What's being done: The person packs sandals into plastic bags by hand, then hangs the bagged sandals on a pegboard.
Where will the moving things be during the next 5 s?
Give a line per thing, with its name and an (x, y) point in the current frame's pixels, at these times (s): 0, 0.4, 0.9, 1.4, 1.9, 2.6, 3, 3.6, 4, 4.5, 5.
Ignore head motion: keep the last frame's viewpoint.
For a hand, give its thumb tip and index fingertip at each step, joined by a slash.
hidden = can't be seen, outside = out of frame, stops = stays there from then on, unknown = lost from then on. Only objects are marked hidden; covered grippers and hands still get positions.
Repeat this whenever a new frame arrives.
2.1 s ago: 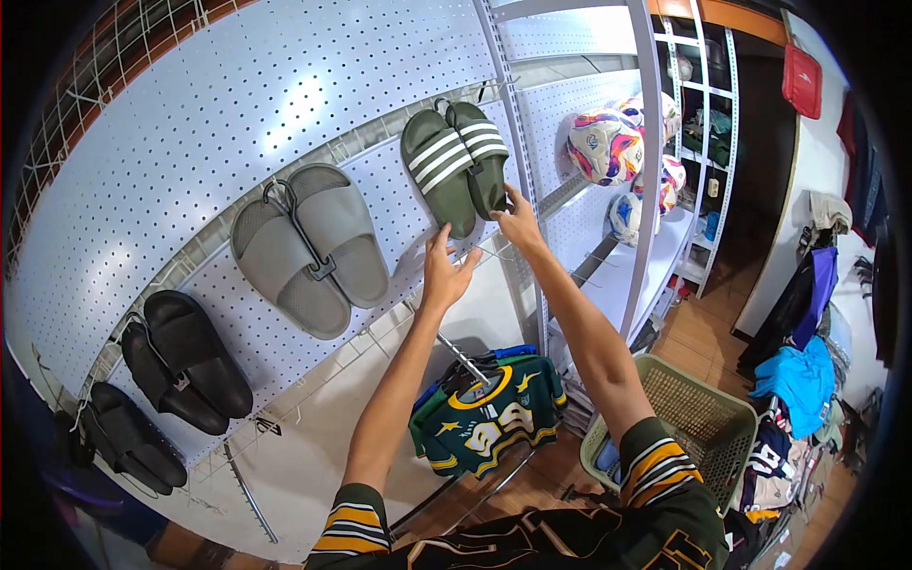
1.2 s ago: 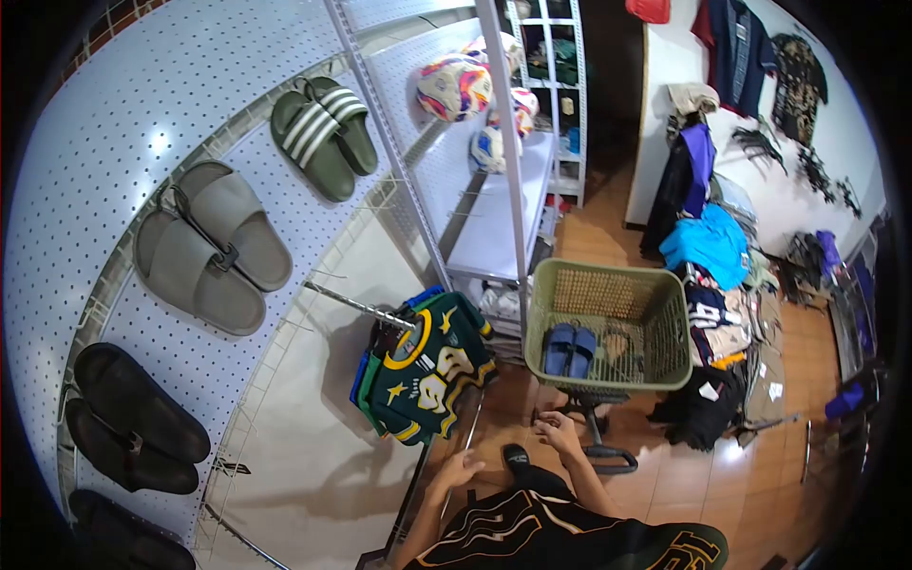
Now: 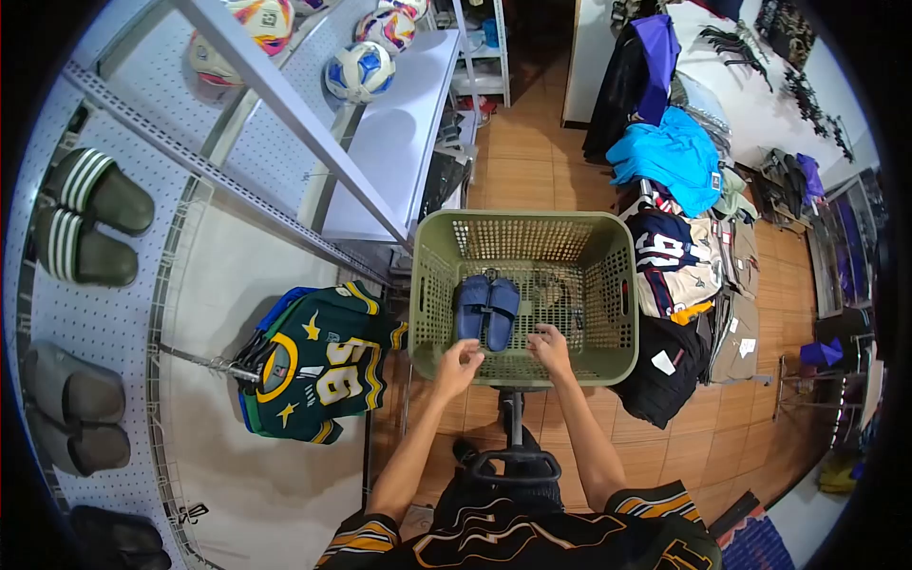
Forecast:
navy blue pair of slide sandals: (486, 311) (487, 306) (487, 311) (490, 305) (478, 324) (228, 565) hidden hidden hidden hidden hidden
left hand: (482, 354)/(477, 341) (478, 327)/(464, 319) (476, 336)/(454, 332) (487, 322)/(484, 325) (481, 357)/(466, 350) outside unknown
right hand: (531, 335)/(537, 325) (514, 337)/(517, 333) (502, 332)/(513, 329) (509, 326)/(521, 321) (506, 357)/(515, 342) outside/(289, 557) unknown

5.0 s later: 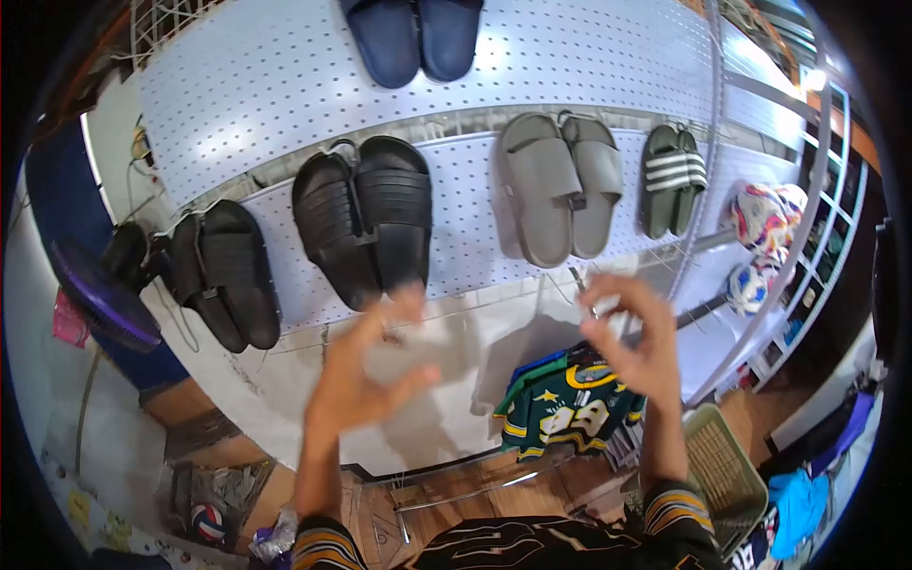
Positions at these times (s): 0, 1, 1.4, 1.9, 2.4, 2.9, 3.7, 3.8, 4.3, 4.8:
green basket trolley with black handle: (717, 477) (694, 508) (677, 532) outside outside outside outside outside hidden hidden
left hand: (435, 366)/(420, 294) outside/(513, 563) outside outside outside (443, 547)/(441, 545) (522, 563)/(536, 550) outside/(542, 561) outside outside
right hand: (585, 323)/(592, 284) outside outside outside outside outside outside outside outside unknown

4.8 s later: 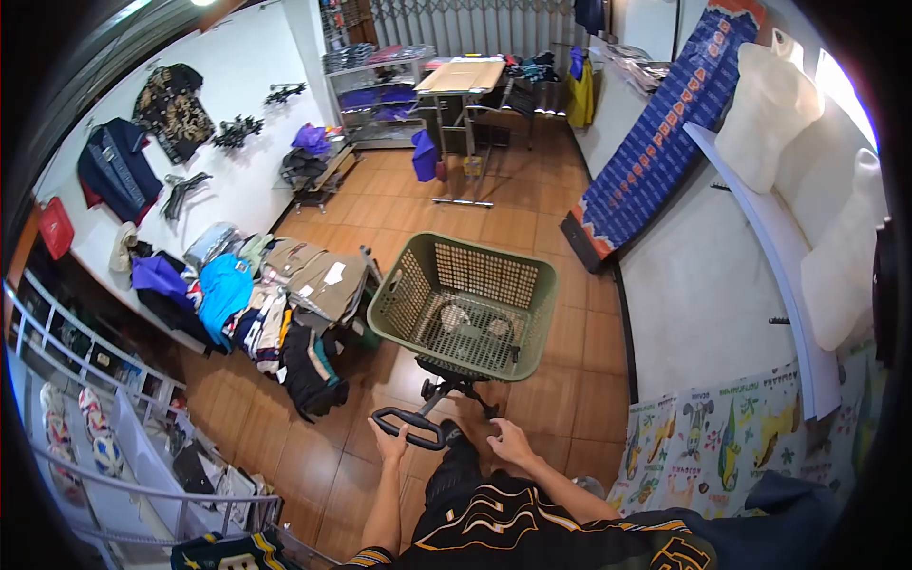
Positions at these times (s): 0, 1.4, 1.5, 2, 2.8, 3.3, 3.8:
green basket trolley with black handle: (465, 308) (448, 157) (444, 153) (410, 144) (356, 140) (319, 143) (289, 151)
left hand: (407, 427)/(371, 422) (478, 247)/(455, 231) (479, 238)/(457, 223) (471, 201)/(453, 193) (424, 161)/(412, 166) (387, 150)/(369, 155) (350, 156)/(334, 163)
right hand: (490, 437)/(494, 419) (494, 218)/(496, 214) (494, 209)/(496, 205) (478, 177)/(477, 173) (425, 152)/(421, 149) (382, 146)/(378, 146) (346, 151)/(344, 151)

